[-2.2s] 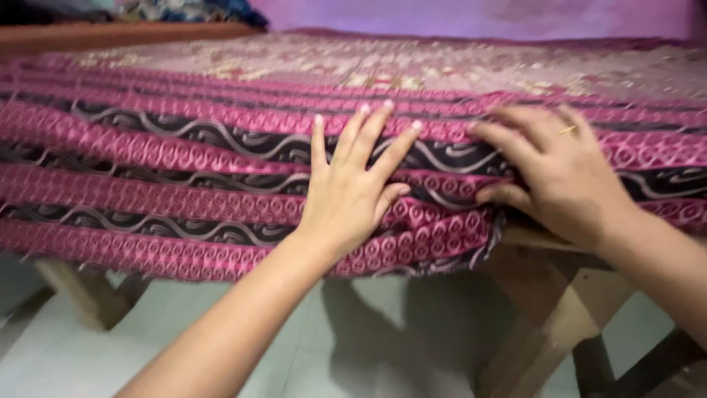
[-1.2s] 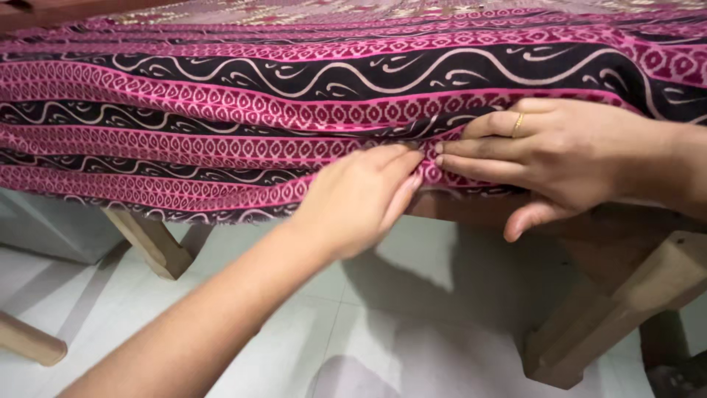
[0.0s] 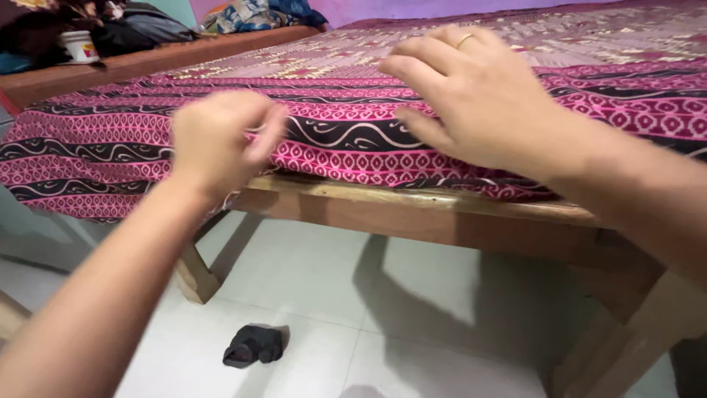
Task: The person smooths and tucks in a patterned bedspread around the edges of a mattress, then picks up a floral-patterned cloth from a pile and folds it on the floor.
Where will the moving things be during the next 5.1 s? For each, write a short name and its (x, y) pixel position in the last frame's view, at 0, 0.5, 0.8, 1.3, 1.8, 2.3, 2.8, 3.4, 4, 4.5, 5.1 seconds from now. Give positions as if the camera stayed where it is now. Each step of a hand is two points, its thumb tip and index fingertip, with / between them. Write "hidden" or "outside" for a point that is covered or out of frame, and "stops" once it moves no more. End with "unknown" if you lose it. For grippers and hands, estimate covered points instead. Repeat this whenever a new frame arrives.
pink patterned bedspread: (365, 94) (345, 10) (430, 5) (528, 0) (545, 31) (636, 24) (648, 17) (622, 30) (527, 12) (494, 21) (321, 43)
left hand: (283, 119)/(268, 128) (318, 137)/(310, 118) (323, 146)/(313, 117) (408, 124)/(408, 114) (508, 30)/(509, 23) (541, 162)/(574, 57) (596, 159)/outside (574, 185)/(702, 67) (389, 143)/(417, 32) (385, 128)/(405, 33) (276, 91)/(305, 62)
right hand: (408, 126)/(393, 72) (385, 181)/(383, 125) (422, 191)/(423, 135) (539, 224)/(571, 162) outside outside outside outside (550, 179)/(553, 29) (464, 117)/outside (291, 97)/(329, 57)

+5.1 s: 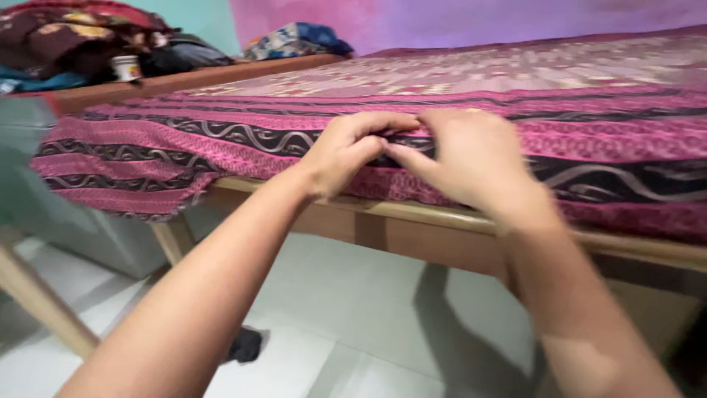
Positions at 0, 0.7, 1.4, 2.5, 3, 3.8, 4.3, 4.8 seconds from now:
pink patterned bedspread: (420, 111) (319, 108) (200, 174) (275, 141) (294, 132) (289, 113) (320, 137) (356, 150)
left hand: (381, 146)/(404, 124) (299, 173)/(288, 116) (286, 176)/(272, 137) (233, 187)/(209, 192) (223, 165)/(226, 190) (232, 206)/(235, 163) (258, 196)/(265, 197) (262, 201)/(242, 217)
right hand: (393, 151)/(424, 120) (303, 181)/(310, 116) unknown

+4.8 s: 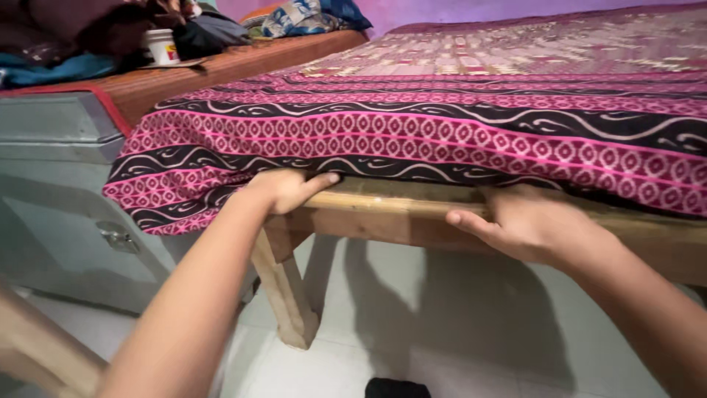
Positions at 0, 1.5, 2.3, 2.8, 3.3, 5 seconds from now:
pink patterned bedspread: (464, 105) (464, 41) (329, 127) (332, 83) (367, 78) (466, 101)
left hand: (333, 180)/(299, 197) (288, 140)/(290, 133) (203, 183)/(195, 169) (198, 132)/(199, 136) (170, 152)/(173, 150) (361, 186)/(349, 175)
right hand: (456, 221)/(494, 208) (428, 206)/(414, 187) (244, 233)/(232, 181) (251, 198)/(253, 151) (261, 243)/(232, 205) unknown

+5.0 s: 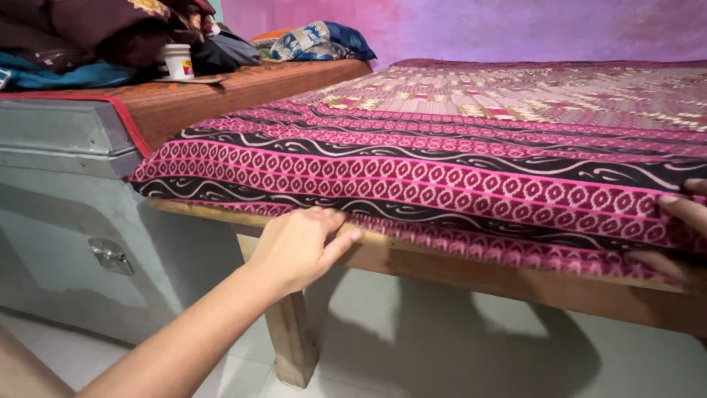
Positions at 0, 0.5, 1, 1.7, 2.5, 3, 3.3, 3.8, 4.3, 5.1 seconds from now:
pink patterned bedspread: (464, 144) (489, 161) (472, 142) (452, 158) (628, 138) (596, 137) (589, 137) (566, 131) (591, 124) (669, 137)
left hand: (354, 235)/(338, 227) (266, 236)/(259, 225) (363, 101)/(341, 99) (194, 153)/(195, 178) (553, 107)/(518, 104) (520, 190)/(508, 156) (522, 188)/(504, 185) (515, 269)/(539, 247) (589, 282)/(560, 230) (488, 119)/(470, 126)

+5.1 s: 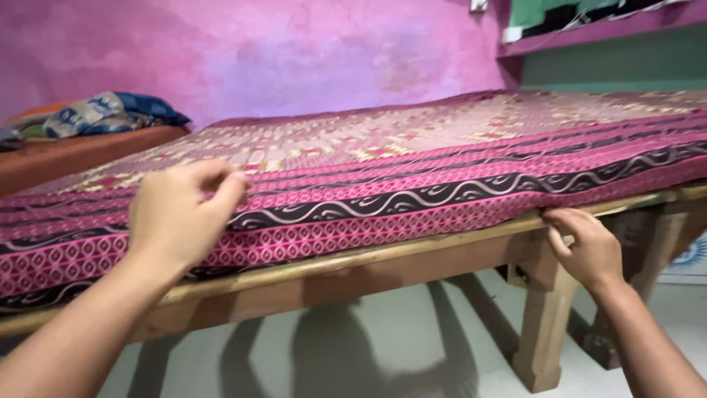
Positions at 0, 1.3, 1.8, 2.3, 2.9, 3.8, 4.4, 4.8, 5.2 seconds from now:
pink patterned bedspread: (387, 171) (373, 151) (394, 168) (446, 180) (436, 176) (550, 154) (521, 142) (494, 150) (516, 150)
left hand: (241, 177)/(240, 181) (461, 189)/(434, 180) (396, 176)/(378, 165) (476, 160)/(445, 161) (559, 227)/(530, 167) (654, 117)/(582, 114) (578, 155)/(566, 146) (608, 166)/(593, 156) (606, 171)/(594, 160)
right hand: (551, 229)/(549, 214) (460, 134)/(461, 118) (610, 160)/(610, 148) (632, 178)/(659, 164) (648, 179)/(684, 168) (657, 120)/(667, 118) (621, 156)/(637, 148) (651, 164)/(661, 153) (648, 173)/(661, 158)

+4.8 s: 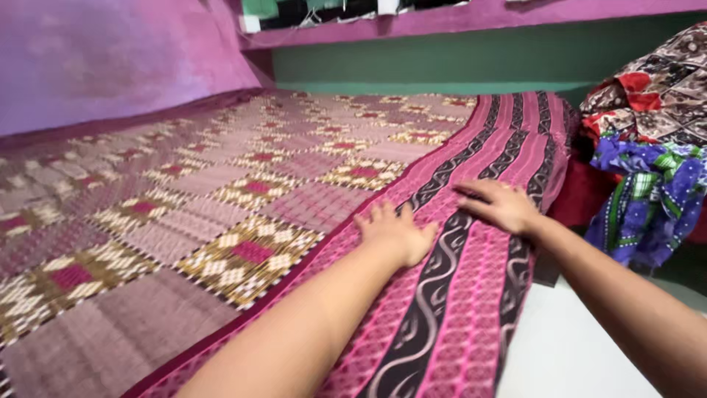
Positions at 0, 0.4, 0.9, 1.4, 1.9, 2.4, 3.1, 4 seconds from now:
pink patterned bedspread: (287, 210) (317, 204) (349, 180) (348, 181) (363, 161) (388, 144) (404, 144) (383, 149)
left hand: (434, 223)/(404, 201) (432, 228)/(404, 203) (337, 238)/(329, 208) (362, 218)/(325, 196) (436, 155)/(416, 140) (433, 157)/(415, 140) (408, 149)/(393, 135) (482, 141)/(465, 135)
right hand: (459, 205)/(453, 183) (454, 211)/(449, 185) (438, 158)/(441, 145) (459, 159)/(462, 144) (489, 168)/(492, 149) (486, 147)/(487, 140) (501, 123)/(506, 122) (486, 120)/(496, 113)

